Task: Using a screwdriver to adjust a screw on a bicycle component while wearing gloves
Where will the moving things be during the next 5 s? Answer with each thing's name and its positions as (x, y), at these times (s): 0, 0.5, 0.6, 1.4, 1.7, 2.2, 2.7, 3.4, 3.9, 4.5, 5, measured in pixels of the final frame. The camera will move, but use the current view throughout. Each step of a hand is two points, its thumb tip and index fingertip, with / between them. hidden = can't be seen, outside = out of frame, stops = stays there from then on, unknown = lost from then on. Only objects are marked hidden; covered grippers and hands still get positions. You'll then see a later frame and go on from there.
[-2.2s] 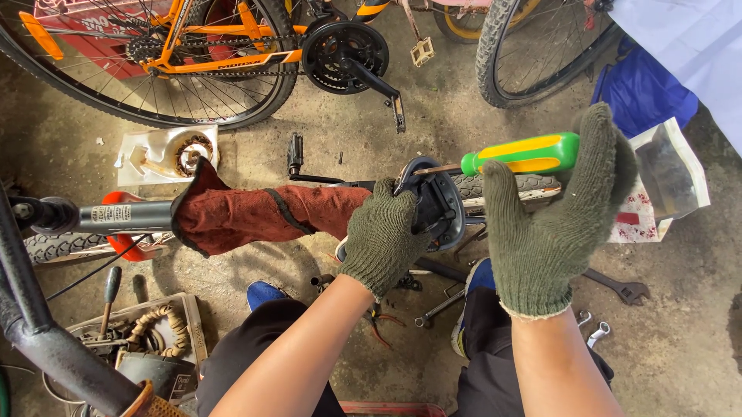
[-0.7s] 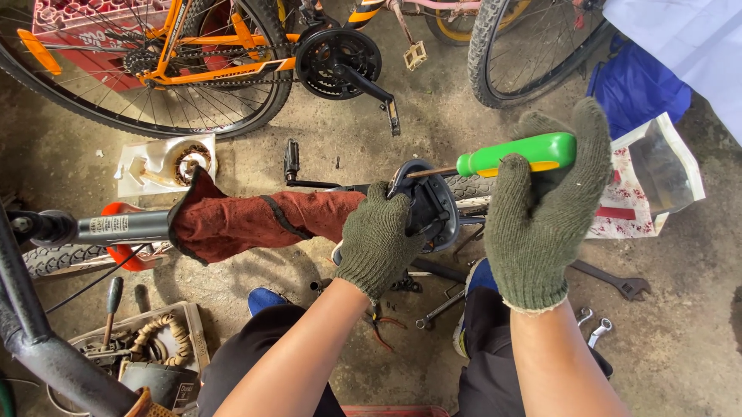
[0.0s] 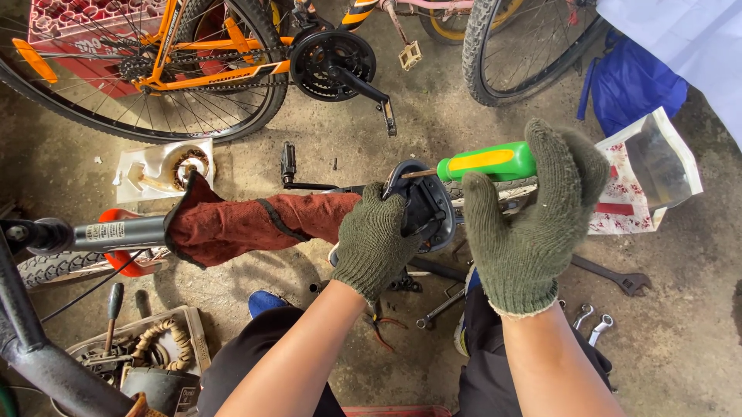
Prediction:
green and yellow screwdriver: (477, 164) (473, 177) (477, 179) (495, 155) (486, 160) (481, 163) (487, 164) (475, 168) (527, 197) (433, 183) (427, 184)
left hand: (417, 231)/(399, 214) (419, 230)/(396, 216) (420, 230)/(396, 219) (423, 228)/(398, 207) (418, 229)/(399, 195) (420, 233)/(401, 197) (422, 231)/(400, 193) (424, 229)/(403, 191) (421, 232)/(403, 201) stops
right hand: (470, 169)/(533, 130) (475, 161)/(535, 129) (483, 162)/(569, 121) (526, 153)/(586, 109) (497, 155)/(566, 113) (486, 157)/(551, 131) (509, 156)/(577, 119) (493, 182)/(542, 133) (562, 181)/(555, 164) (403, 191)/(426, 145) (413, 192)/(421, 143)

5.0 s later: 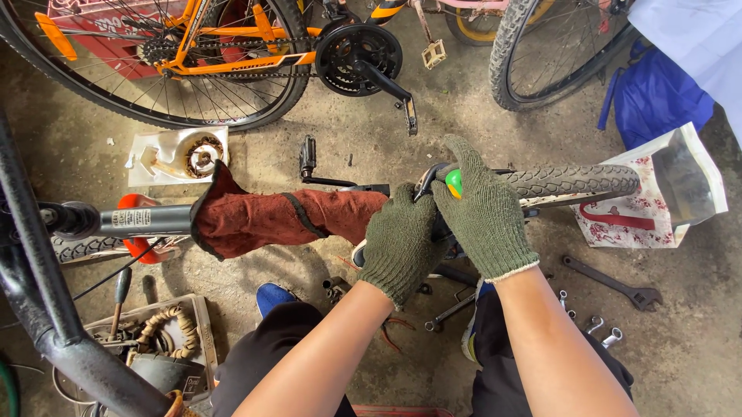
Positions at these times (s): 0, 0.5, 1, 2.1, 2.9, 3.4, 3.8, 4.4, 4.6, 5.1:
green and yellow screwdriver: (454, 183) (459, 183) (518, 159) (548, 185) (501, 203) (507, 198) (504, 179) (519, 151) (512, 154) (518, 152)
left hand: (447, 226)/(433, 201) (452, 232)/(437, 199) (449, 251)/(433, 205) (452, 237)/(430, 215) (455, 234)/(427, 212) (448, 234)/(425, 211) stops
right hand: (439, 190)/(451, 141) (438, 190)/(466, 145) (492, 143)/(514, 111) (628, 153)/(639, 151) (511, 199)/(543, 166) (490, 190)/(564, 178) (499, 183)/(630, 153) (534, 151)/(616, 115) (532, 146)/(590, 120) (551, 141)/(611, 116)

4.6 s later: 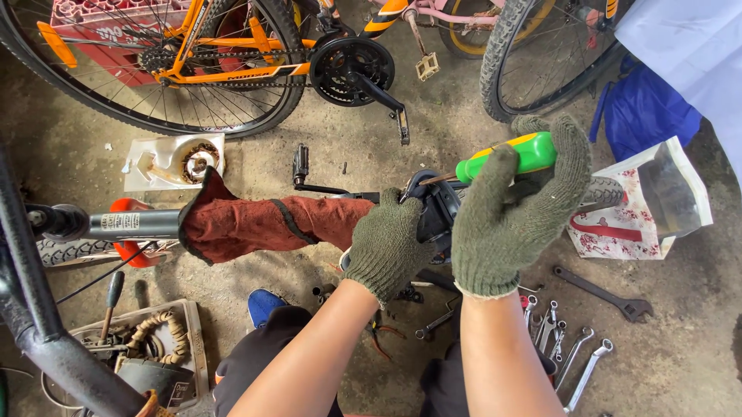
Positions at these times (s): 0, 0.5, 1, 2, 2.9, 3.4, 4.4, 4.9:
green and yellow screwdriver: (489, 163) (495, 162) (479, 152) (503, 179) (492, 202) stops
right hand: (509, 156)/(561, 132) (525, 151)/(581, 128) (492, 123)/(572, 110) (511, 182)/(589, 161) (508, 222)/(570, 190) (507, 209)/(585, 173) (512, 213)/(574, 177) (501, 206)/(560, 178)

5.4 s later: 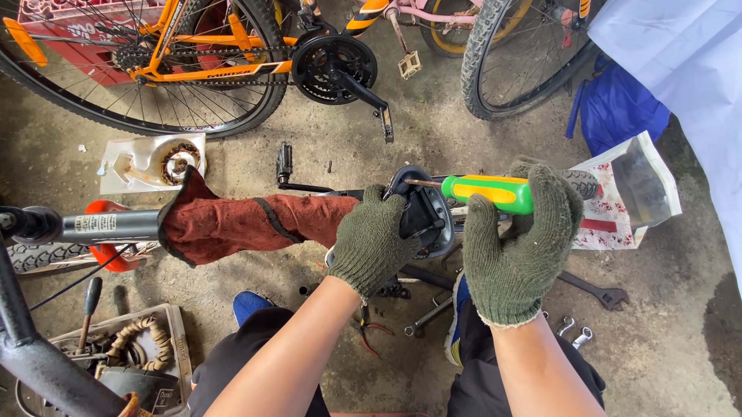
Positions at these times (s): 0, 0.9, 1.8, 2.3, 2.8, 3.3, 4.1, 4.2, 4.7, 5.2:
green and yellow screwdriver: (472, 190) (475, 192) (496, 175) (498, 171) (493, 174) (497, 173) (450, 182) (438, 182) (428, 178) (423, 180)
right hand: (478, 196)/(532, 172) (489, 198)/(528, 173) (527, 187)/(594, 148) (514, 179)/(605, 147) (510, 182)/(587, 152) (516, 185)/(593, 147) (426, 186)/(453, 129) (411, 190)/(444, 137) (405, 188)/(436, 139) (401, 188)/(431, 140)

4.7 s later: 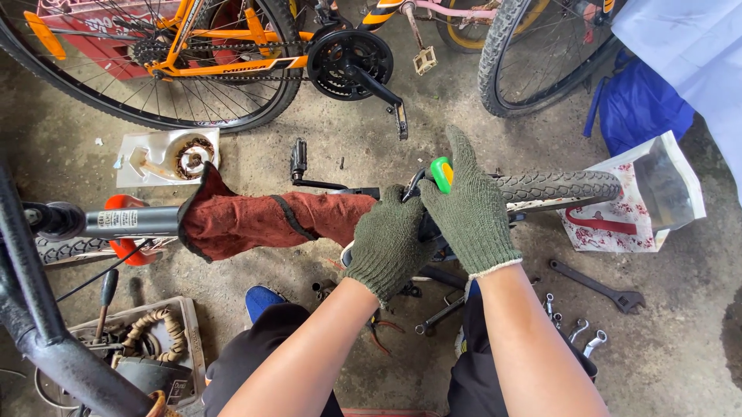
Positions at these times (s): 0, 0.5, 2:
green and yellow screwdriver: (443, 175) (438, 177) (467, 282)
black bicycle saddle: (427, 222) (425, 222) (404, 272)
left hand: (435, 243)/(424, 207) (435, 240)/(421, 207) (406, 290)/(394, 257)
right hand: (419, 184)/(452, 135) (416, 184)/(447, 136) (457, 248)/(471, 219)

